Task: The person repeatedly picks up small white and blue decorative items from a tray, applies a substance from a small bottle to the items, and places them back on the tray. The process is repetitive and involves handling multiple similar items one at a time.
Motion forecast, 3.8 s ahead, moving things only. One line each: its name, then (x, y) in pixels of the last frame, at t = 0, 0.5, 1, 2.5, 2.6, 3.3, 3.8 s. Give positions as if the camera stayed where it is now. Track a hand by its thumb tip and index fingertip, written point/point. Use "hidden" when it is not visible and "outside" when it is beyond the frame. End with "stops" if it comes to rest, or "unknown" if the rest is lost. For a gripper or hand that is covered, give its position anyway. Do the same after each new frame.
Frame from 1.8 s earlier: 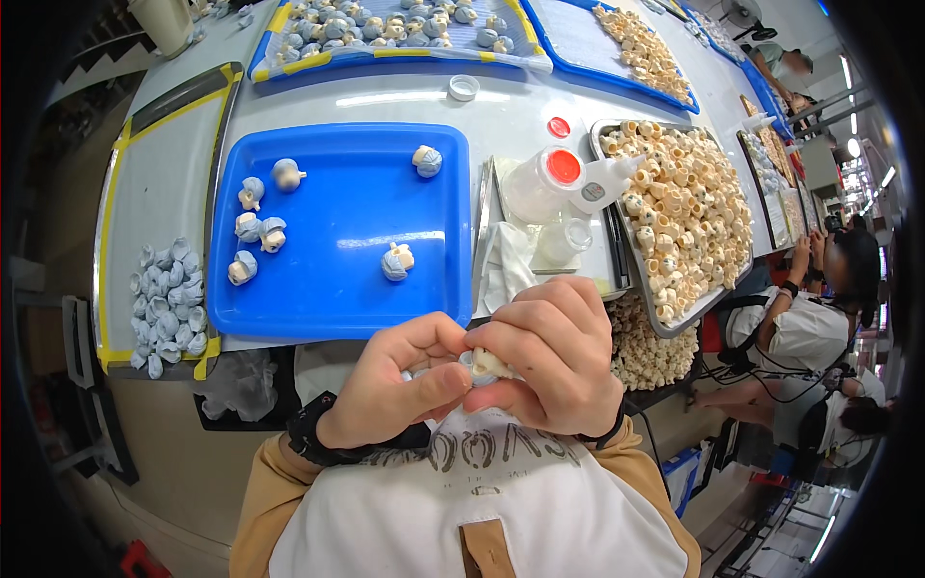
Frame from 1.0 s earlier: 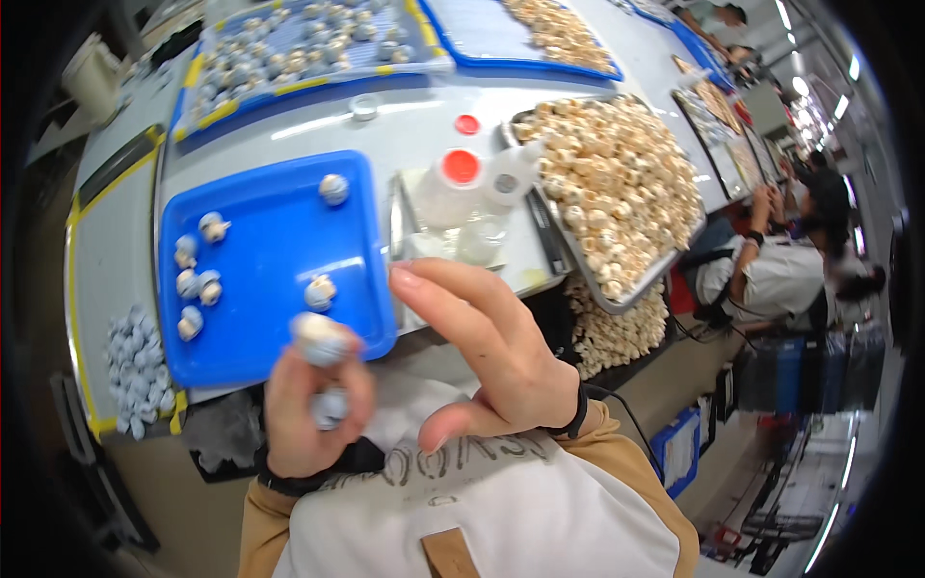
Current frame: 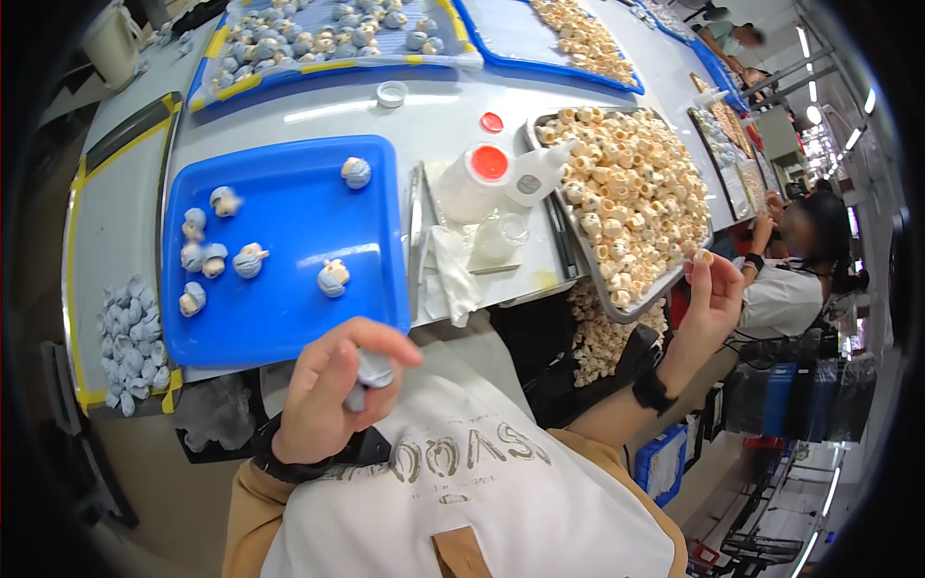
cream doll head: (699, 256) (442, 342) (552, 239) (422, 371) (414, 369) (416, 376) (399, 367)
light blue hair cap: (374, 370) (416, 369) (389, 364) (399, 365) (396, 365) (401, 383) (390, 380)
light blue hair cap: (354, 397) (360, 388) (357, 400) (337, 386) (336, 386) (336, 385) hidden
left hand: (337, 341)/(413, 362) (399, 374)/(428, 341) (361, 346)/(403, 316) (400, 387)/(403, 333) (400, 387)/(402, 333) (371, 363)/(414, 368) (363, 370)/(417, 370)
right hand: (700, 261)/(712, 254) (452, 366)/(434, 344) (549, 254)/(559, 221) (438, 397)/(434, 347) (432, 396)/(426, 345) (399, 393)/(391, 332) (389, 416)/(390, 311)

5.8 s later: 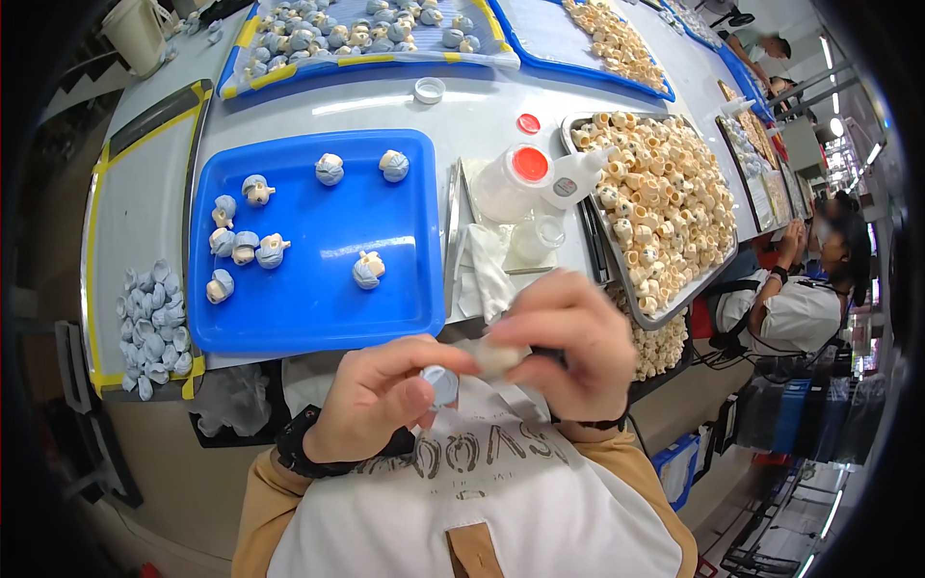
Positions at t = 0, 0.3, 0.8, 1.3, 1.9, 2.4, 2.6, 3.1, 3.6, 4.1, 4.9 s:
light blue hair cap: (438, 386) (441, 376) (451, 360) (447, 352) (439, 364) (439, 360) (408, 323) (404, 300) stops
cream doll head: (496, 355) (570, 227) (560, 231) (581, 248) (460, 363) (447, 345) (417, 312) (408, 305) stops
left hand: (426, 393)/(466, 358) (422, 376)/(460, 341) (433, 383)/(451, 319) (427, 375)/(433, 315) (431, 378)/(426, 314) (414, 370)/(412, 295) (360, 434)/(326, 341) (168, 363)/(114, 337) (144, 334)/(126, 327) (136, 335)/(127, 326) (126, 395)/(157, 404)
right hand: (506, 362)/(509, 323) (575, 238)/(580, 214) (567, 242)/(571, 217) (568, 267)/(585, 232) (465, 399)/(461, 342) (421, 384)/(442, 323) (401, 345)/(418, 293) (405, 341)/(399, 257) (410, 341)/(399, 268) (410, 343)/(399, 273) (406, 354)/(393, 294)

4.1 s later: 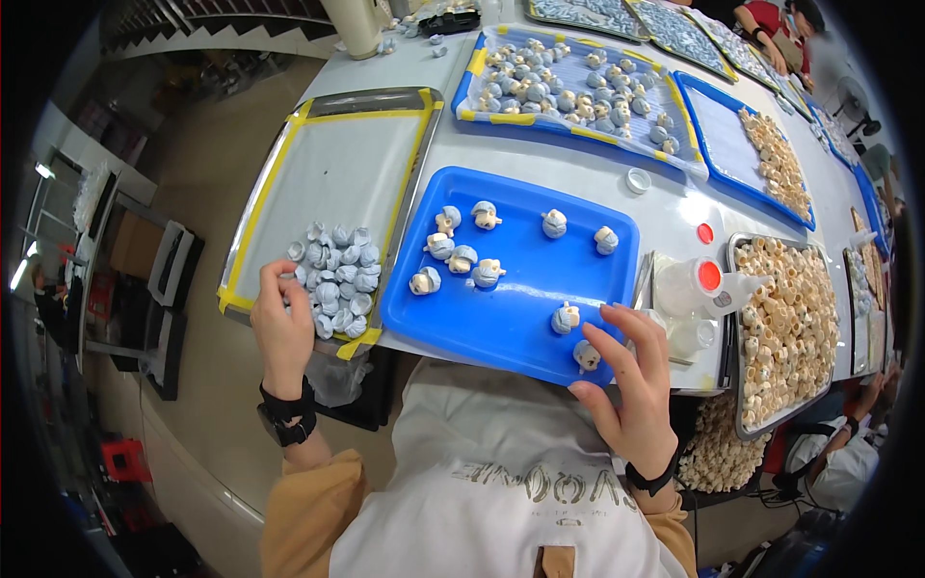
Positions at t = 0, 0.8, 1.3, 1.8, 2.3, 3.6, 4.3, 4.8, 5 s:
bunch of light blue hair caps: hidden (315, 383) (556, 348) (557, 393) (537, 379) (561, 412) (576, 444) (566, 402) (566, 405)
cream doll head: hidden hidden hidden hidden hidden (802, 374) (643, 408) (711, 330) (709, 331)
left hand: (297, 280)/(290, 269) (288, 329)/(317, 350) (537, 300)/(588, 310) (560, 378)/(605, 371) (530, 331)/(586, 360) (567, 430)/(605, 392) (585, 468)/(631, 393) (586, 430)/(610, 389) (587, 435)/(607, 391)
right hand: (574, 386)/(592, 329) (569, 394)/(584, 344) (556, 401)/(566, 360) (792, 412)/(813, 386) (783, 401)/(793, 397) (794, 381)/(802, 378) (623, 428)/(657, 397) (705, 339)/(718, 322) (704, 340)/(716, 325)

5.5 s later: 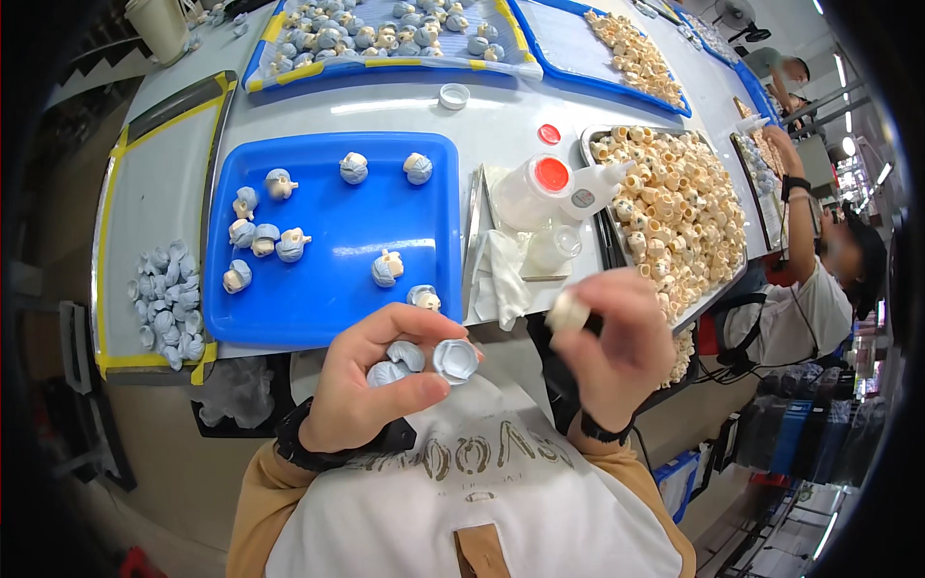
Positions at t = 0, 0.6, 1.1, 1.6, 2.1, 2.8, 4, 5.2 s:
bunch of light blue hair caps: (412, 363) (396, 370) (414, 390) (351, 358) (395, 361) (409, 383) (418, 368) (413, 394)
cream doll head: (568, 312) (461, 365) (472, 385) (262, 271) stops
cream doll head: hidden hidden hidden hidden (669, 275) (579, 302) (593, 246) (485, 381)
left hand: (446, 387)/(458, 330) (444, 363)/(453, 299) (457, 397)/(467, 376) (322, 292)/(387, 284) (394, 370)/(430, 302) (430, 393)/(466, 370) (450, 385)/(457, 319) (454, 397)/(477, 381)
right hand: (544, 333)/(579, 296) (448, 405)/(457, 338) (452, 425)/(473, 355) (656, 281)/(668, 251) (666, 281)/(672, 265) (583, 313)/(589, 278) (582, 265)/(604, 237) (460, 415)/(488, 359)

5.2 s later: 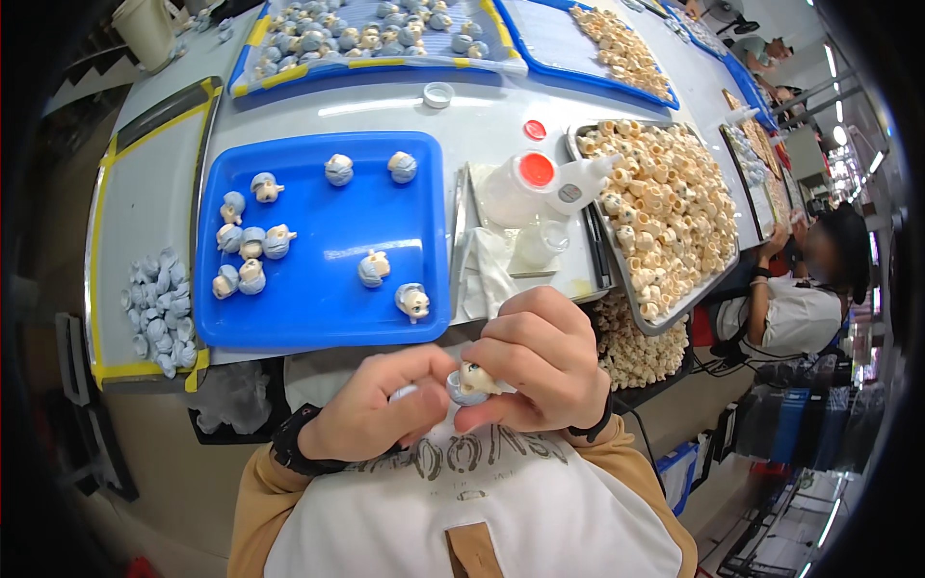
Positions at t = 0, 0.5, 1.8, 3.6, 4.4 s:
bunch of light blue hair caps: (405, 393) (348, 364) (437, 385) (391, 382) hidden
cream doll head: (476, 379) (316, 266) (280, 267) stops
cream doll head: hidden hidden (575, 237) (465, 368) (466, 408)
left hand: (446, 395)/(468, 378) (305, 284)/(393, 287) (444, 388)/(477, 368) (450, 397)/(432, 317) (441, 412)/(474, 386)
right hand: (452, 413)/(478, 356) (627, 293)/(638, 259) (580, 250)/(587, 227) (462, 415)/(462, 345) (443, 442)/(457, 376)

